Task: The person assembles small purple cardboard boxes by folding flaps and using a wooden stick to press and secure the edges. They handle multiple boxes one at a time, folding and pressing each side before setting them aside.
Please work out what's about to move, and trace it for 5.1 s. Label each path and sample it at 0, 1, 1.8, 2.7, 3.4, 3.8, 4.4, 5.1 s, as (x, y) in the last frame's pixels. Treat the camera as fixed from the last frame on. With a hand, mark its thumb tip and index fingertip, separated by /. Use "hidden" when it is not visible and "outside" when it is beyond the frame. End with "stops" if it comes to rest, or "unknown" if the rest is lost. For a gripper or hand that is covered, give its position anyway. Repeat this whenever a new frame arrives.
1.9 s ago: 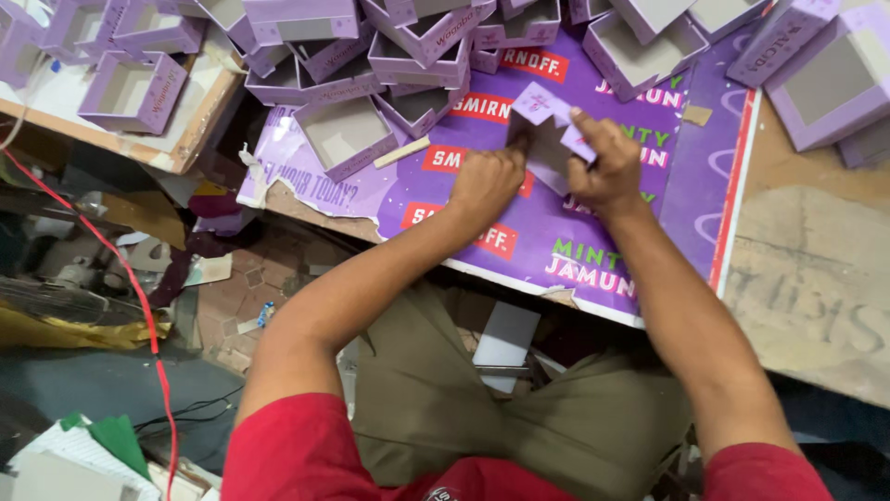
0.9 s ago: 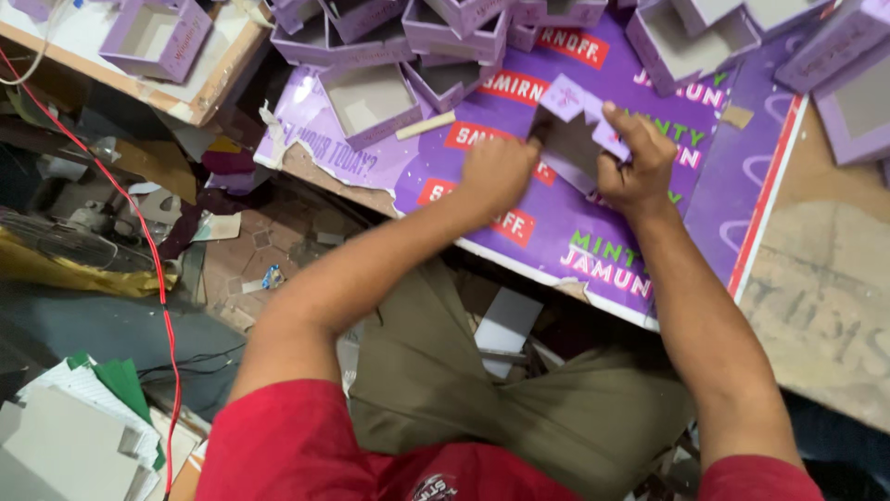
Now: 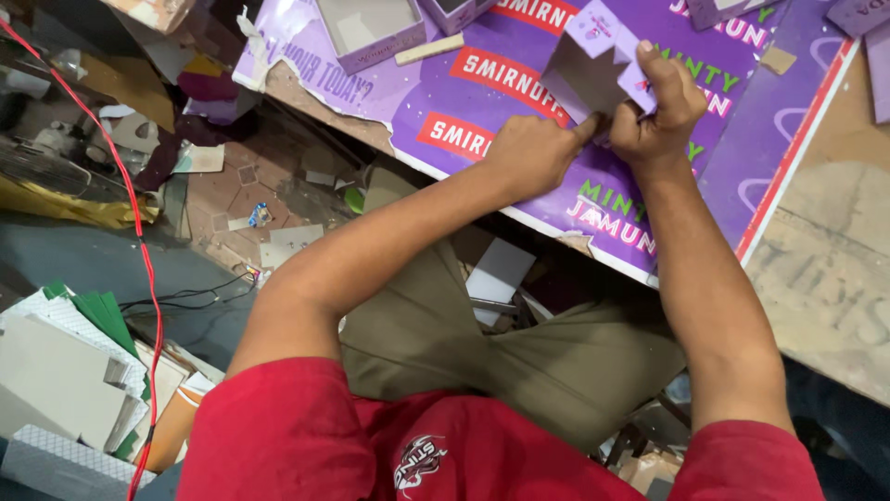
small purple cardboard box: (598, 67) (594, 66) (595, 66) (591, 62) (592, 62) (595, 66) (585, 79) (578, 75)
flat wooden stick: (598, 125) (557, 67) (554, 75) (567, 92) (578, 131) (552, 65) (567, 118) (534, 100)
left hand: (570, 148)/(597, 114) (527, 101)/(557, 54) (521, 107)/(557, 68) (527, 124)/(564, 79) (543, 165)/(576, 123) (525, 99)/(550, 50) (559, 143)/(570, 104) (518, 136)/(532, 89)
right hand: (639, 99)/(644, 47) (630, 92)/(639, 39) (633, 94)/(646, 44) (626, 88)/(640, 34) (628, 94)/(642, 41) (624, 91)/(639, 38) (630, 91)/(627, 44) (625, 88)/(618, 49)

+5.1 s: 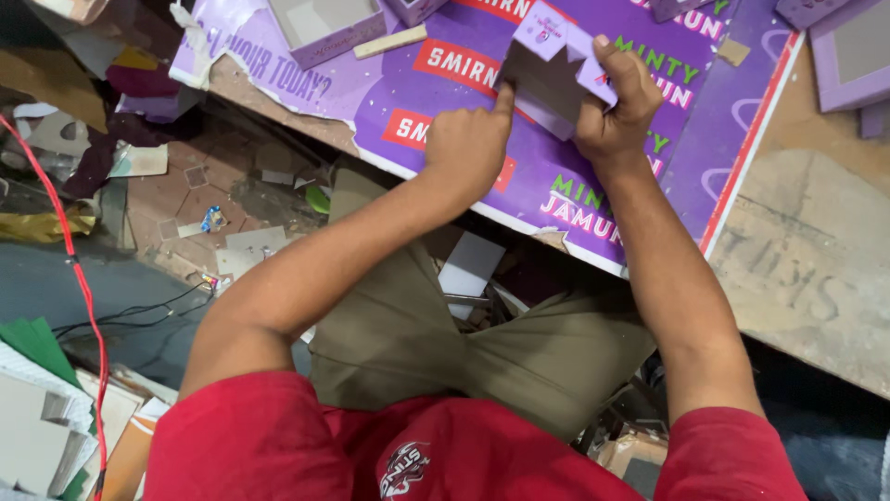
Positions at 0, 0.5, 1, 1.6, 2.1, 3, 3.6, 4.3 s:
small purple cardboard box: (553, 70) (553, 67) (566, 65) (523, 72) (527, 68) stops
flat wooden stick: (506, 93) (555, 130) (462, 102) (470, 39) (491, 66) (517, 97) (501, 77) (520, 115)
left hand: (490, 131)/(504, 81) (526, 157)/(548, 109) (443, 143)/(459, 88) (441, 65)/(462, 29) (453, 97)/(480, 57) (473, 130)/(501, 83) (502, 88)/(507, 56) (510, 125)/(524, 92)
right hand: (599, 85)/(595, 44) (600, 86)/(599, 42) (616, 58)/(612, 54) (519, 146)/(551, 106) (518, 145)/(556, 113) stops

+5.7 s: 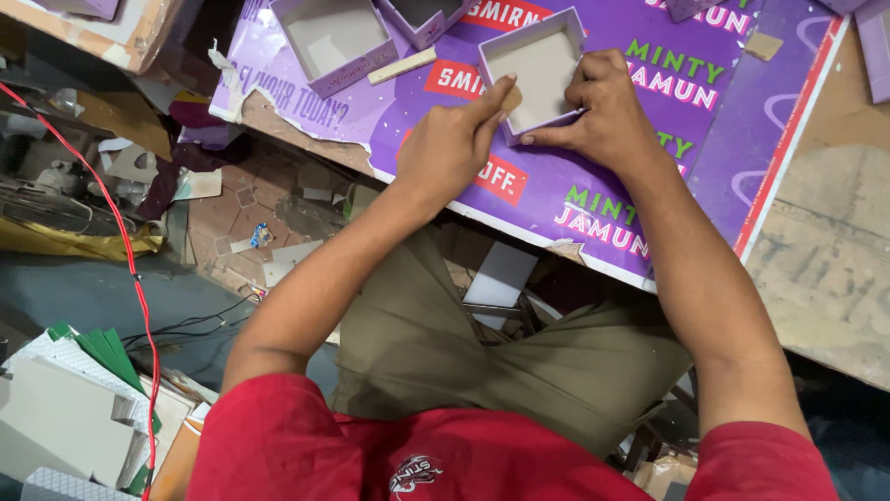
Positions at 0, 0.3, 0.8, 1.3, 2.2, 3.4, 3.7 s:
flat wooden stick: (508, 102) (527, 146) (513, 123) (495, 68) (540, 183) (522, 99) (495, 27)
left hand: (498, 120)/(512, 77) (519, 167)/(530, 127) (507, 134)/(516, 92) (489, 83)/(497, 42) (516, 189)/(551, 158) (504, 125)/(529, 83) (489, 41)/(498, 8)

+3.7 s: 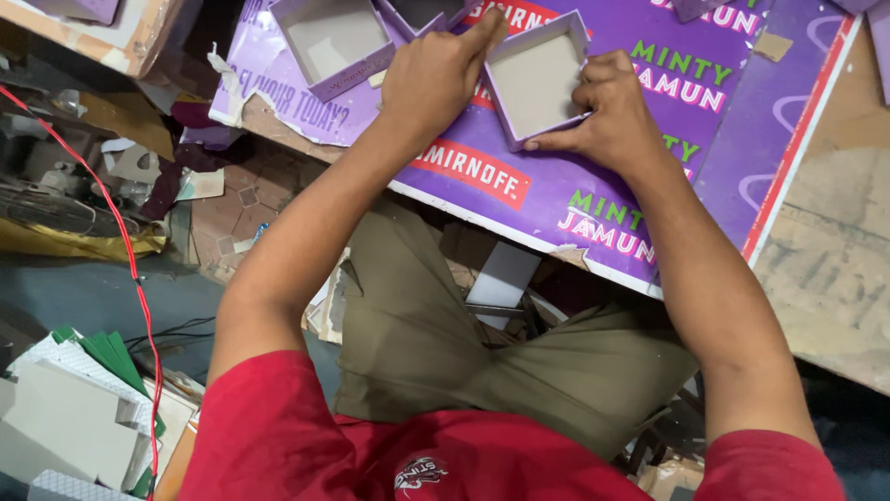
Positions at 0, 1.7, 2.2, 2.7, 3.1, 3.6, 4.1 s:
small purple cardboard box: hidden hidden hidden outside outside (673, 203) (659, 80)
flat wooden stick: (495, 31) hidden (662, 25) (645, 55) (649, 60) (641, 56) (625, 30)
right hand: (533, 154)/(576, 115) (569, 77)/(590, 41) (639, 49)/(650, 50) (889, 118)/outside outside (724, 198)/(740, 198) (704, 85)/(728, 58)

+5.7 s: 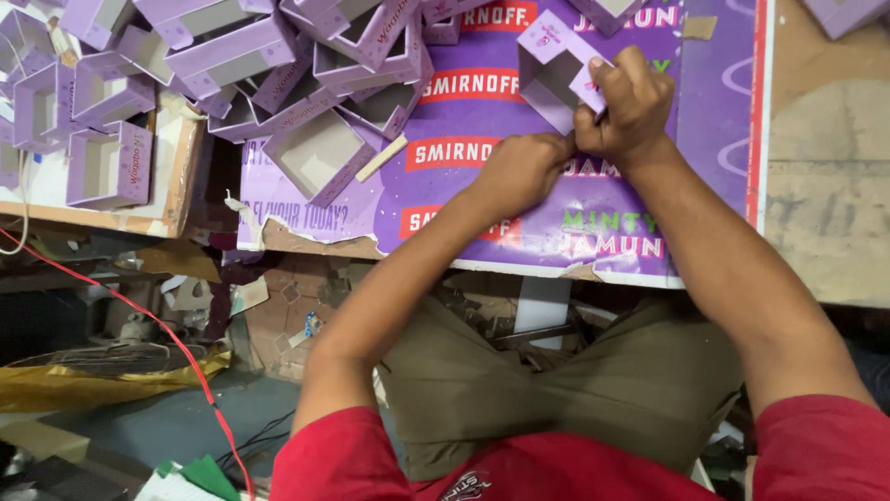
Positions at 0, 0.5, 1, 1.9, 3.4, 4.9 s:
small purple cardboard box: (560, 74) (550, 73) (548, 76) (538, 75) (499, 88) (505, 84)
flat wooden stick: (540, 100) (533, 86) (533, 102) hidden (507, 110) (492, 96)
left hand: (559, 166)/(571, 155) (522, 118)/(530, 93) (517, 125)/(521, 107) (533, 152)/(548, 124) (496, 133)/(512, 105) (465, 128)/(459, 104)
right hand: (579, 100)/(595, 65) (568, 97)/(584, 67) (568, 97)/(579, 64) (562, 96)/(575, 62) (546, 104)/(545, 74) (548, 90)/(552, 54)

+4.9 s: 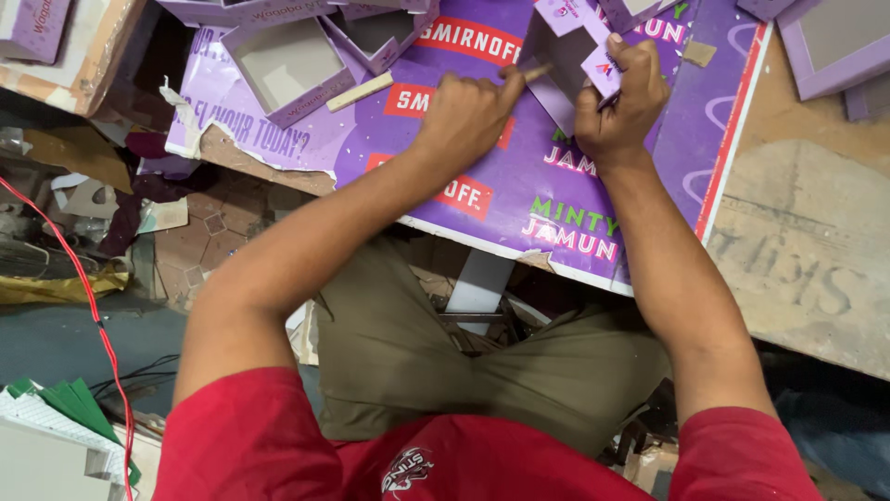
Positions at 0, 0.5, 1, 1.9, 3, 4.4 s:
small purple cardboard box: (570, 58) (572, 59) (567, 58) (567, 66) (569, 73) (530, 120)
flat wooden stick: (534, 74) (547, 92) (532, 63) (533, 64) hidden (510, 176)
left hand: (498, 99)/(500, 72) (512, 121)/(525, 97) (504, 84)/(526, 45) (508, 92)/(507, 76) (537, 151)/(544, 136) (473, 184)/(480, 159)
right hand: (594, 82)/(611, 47) (597, 82)/(615, 45) (595, 81)/(607, 44) (592, 89)/(607, 54) (600, 93)/(613, 56) (589, 127)/(606, 77)

